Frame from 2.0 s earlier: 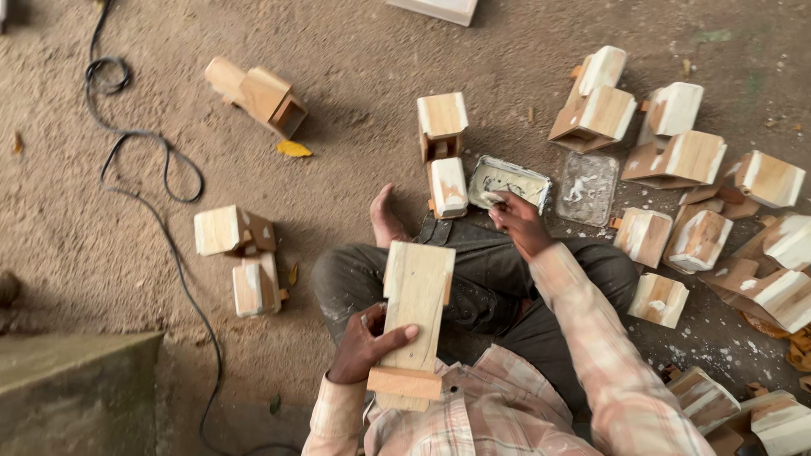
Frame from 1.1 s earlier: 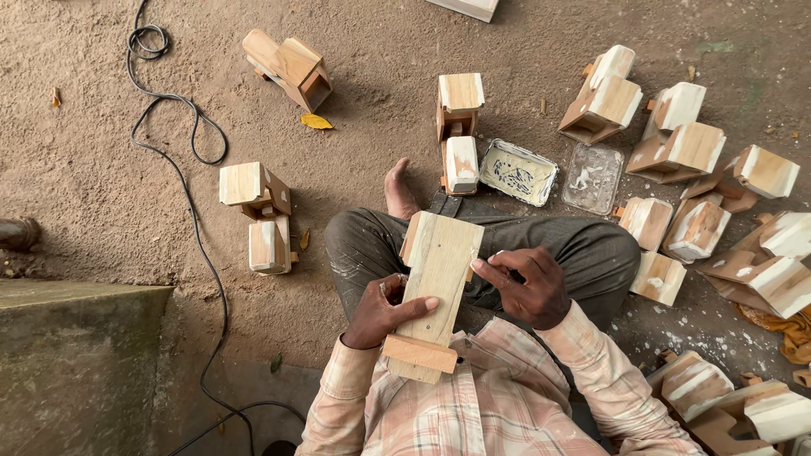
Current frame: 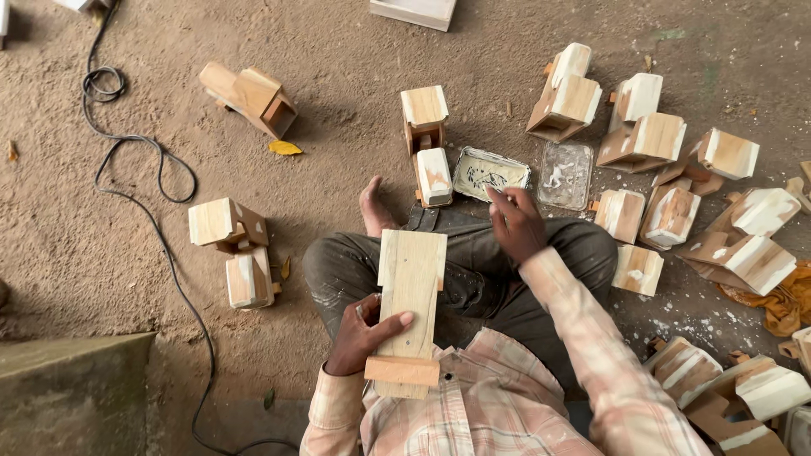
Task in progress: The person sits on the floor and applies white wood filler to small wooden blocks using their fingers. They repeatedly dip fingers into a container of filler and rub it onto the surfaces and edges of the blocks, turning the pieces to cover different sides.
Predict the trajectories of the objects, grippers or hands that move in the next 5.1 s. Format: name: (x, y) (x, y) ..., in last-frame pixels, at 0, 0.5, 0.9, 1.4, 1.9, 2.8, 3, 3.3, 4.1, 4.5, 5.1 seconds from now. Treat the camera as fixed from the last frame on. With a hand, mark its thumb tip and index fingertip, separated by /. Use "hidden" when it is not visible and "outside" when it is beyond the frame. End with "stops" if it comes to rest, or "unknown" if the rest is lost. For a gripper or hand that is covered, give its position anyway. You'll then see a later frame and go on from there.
wooden toy truck body: (408, 310) (406, 319) (406, 319) (414, 309) (419, 301) (421, 301) (420, 302) (422, 302) (416, 241) (413, 247) (404, 264)
left hand: (406, 315)/(405, 306) (408, 322)/(404, 314) (406, 322)/(402, 317) (414, 316)/(409, 308) (417, 311)/(412, 298) (418, 313)/(413, 300) (416, 315)/(411, 300) (419, 320)/(414, 301) (431, 309)/(390, 261) (416, 304)/(377, 263) (412, 305)/(373, 278)
right hand: (494, 208)/(488, 187) (484, 198)/(473, 174) (482, 206)/(465, 192) (484, 237)/(478, 214) (481, 268)/(451, 265) (482, 289)/(449, 292) (482, 275)/(456, 272) (487, 245)/(464, 243) (504, 267)/(548, 206) (480, 338)/(505, 283) (446, 346)/(455, 338)

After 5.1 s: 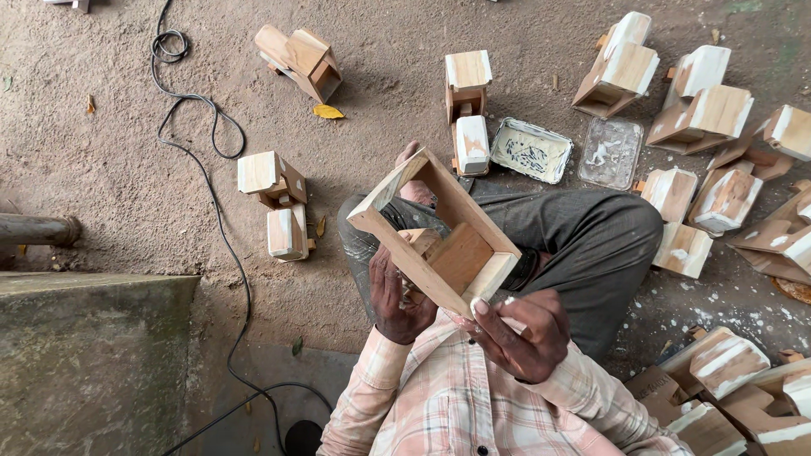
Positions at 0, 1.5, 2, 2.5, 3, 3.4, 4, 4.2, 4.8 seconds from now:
wooden toy truck body: (433, 236) (436, 235) (440, 234) (442, 237) (420, 231) (431, 235) (427, 242) (413, 245) (396, 261)
left hand: (438, 278)/(401, 245) (439, 277)/(403, 246) (437, 281)/(403, 246) (438, 282)/(406, 247) (428, 285)/(399, 241) (440, 306)/(412, 246) (427, 316)/(412, 265) (414, 317)/(401, 274) (411, 324)/(378, 272)
right hand: (468, 318)/(477, 306) (469, 317)/(491, 295) (491, 312)/(497, 307) (473, 329)/(484, 311) (522, 247)/(538, 228) (543, 194)/(547, 183) (533, 206)/(539, 192) (537, 204)/(542, 189) (531, 180)/(519, 161)

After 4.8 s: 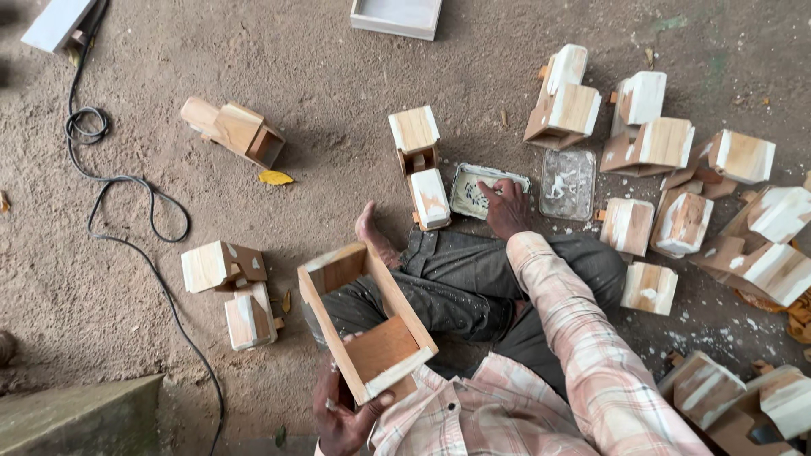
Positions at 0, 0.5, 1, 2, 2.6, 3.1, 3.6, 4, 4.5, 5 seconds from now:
wooden toy truck body: (366, 324) (380, 325) (390, 322) (418, 359) (422, 360) (429, 368) (416, 368) (418, 367) (423, 370) (426, 368)
left hand: (390, 391)/(349, 338) (402, 388)/(358, 341) (403, 394)/(366, 337) (410, 416)/(378, 363) (417, 415)/(383, 362) (419, 424)/(384, 368) (409, 423)/(377, 372) (409, 426)/(374, 369) (406, 424)/(378, 368) (402, 431)/(381, 365)
right hand: (492, 199)/(477, 183) (481, 207)/(462, 187) (476, 208)/(471, 191) (440, 288)/(441, 273) (458, 275)/(454, 285) (461, 268)/(449, 279) (503, 197)/(498, 177) (487, 196)/(472, 177) (473, 213)/(457, 192) (474, 223)/(464, 203)

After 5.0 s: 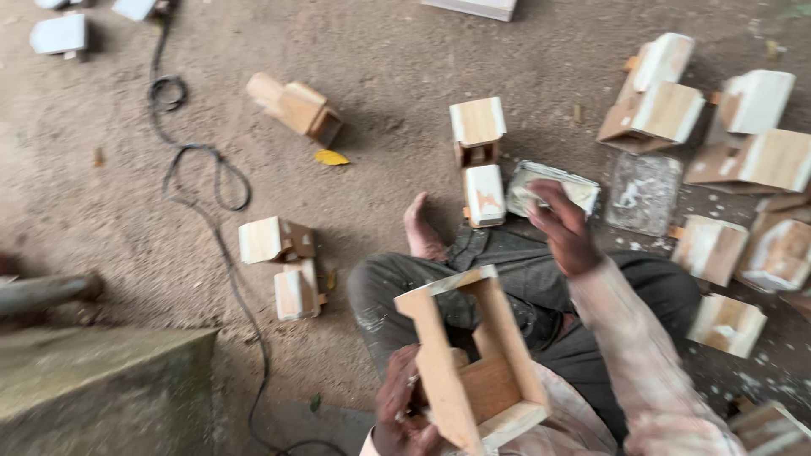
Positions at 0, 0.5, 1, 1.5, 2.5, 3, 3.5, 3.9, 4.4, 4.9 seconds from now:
wooden toy truck body: (469, 362) (482, 364) (485, 366) (491, 369) (464, 315) (455, 311) (463, 265) (491, 258) (489, 267) (470, 297)
left hand: (439, 419)/(424, 352) (466, 406)/(437, 352) (470, 410)/(438, 354) (478, 418)/(441, 358) (442, 381)/(411, 330) (436, 360)/(417, 308) (423, 388)/(338, 307) (376, 354)/(381, 287) (460, 333)/(450, 282) (416, 327)/(401, 259)
right hand: (536, 218)/(528, 196) (498, 313)/(464, 299) (502, 326)/(468, 315) (503, 318)/(469, 326) (545, 351)/(558, 304) (516, 315)/(564, 227) (547, 261)/(605, 166) (577, 260)/(642, 167) (575, 285)/(654, 195) (606, 317)/(694, 258)

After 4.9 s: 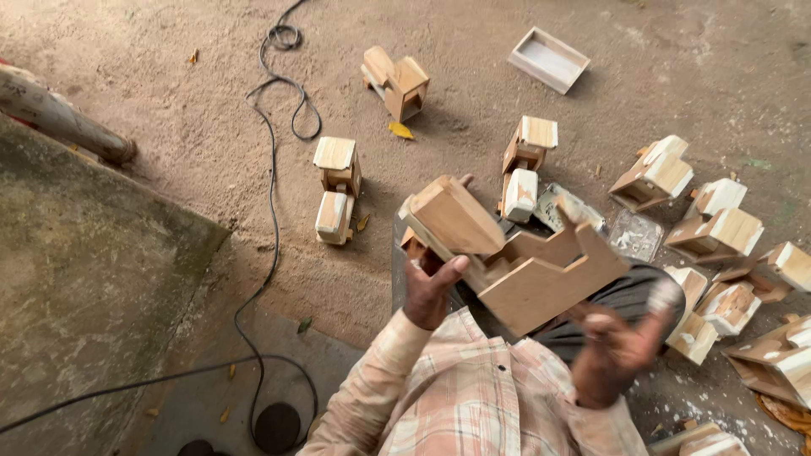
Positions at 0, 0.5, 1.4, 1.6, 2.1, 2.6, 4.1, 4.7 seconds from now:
wooden toy truck body: (507, 260) (513, 297) (531, 316) (534, 315) (532, 322) (516, 330) (436, 362) (438, 362)
left hand: (461, 264)/(451, 221) (480, 286)/(481, 252) (502, 290)/(510, 262) (507, 286)/(511, 267) (506, 290)/(512, 268) (487, 301)/(492, 281) (415, 325)/(426, 319) (417, 325)/(428, 319)
right hand: (602, 319)/(674, 295) (548, 303)/(641, 182) (533, 289)/(611, 179) (540, 259)/(633, 167) (543, 253)/(624, 175) (589, 232)/(628, 193) (534, 293)/(573, 283) (536, 281)/(572, 279)

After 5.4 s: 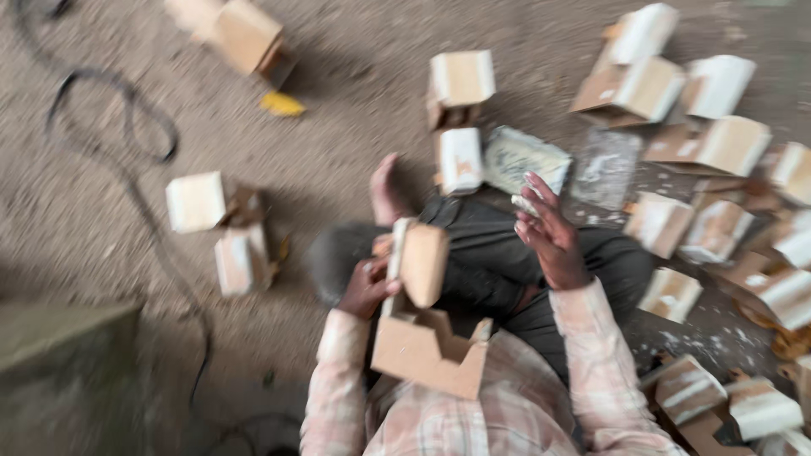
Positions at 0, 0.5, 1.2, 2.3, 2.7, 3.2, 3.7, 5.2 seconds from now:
wooden toy truck body: (424, 310) (444, 307) (460, 306) (461, 306) (461, 307) (461, 307) (461, 307) (434, 312)
left hand: (394, 286)/(406, 264) (420, 280)/(432, 255) (439, 278)/(448, 251) (441, 278)/(450, 251) (440, 280)/(449, 253) (441, 280)/(449, 255) (441, 281)/(448, 257) (412, 288)/(422, 260)
right hand: (520, 233)/(521, 202) (490, 248)/(458, 247) (488, 265)/(473, 249) (488, 251)/(486, 221) (504, 241)/(469, 242) (504, 238)/(465, 242) (507, 234)/(473, 230) (546, 178)/(550, 147)

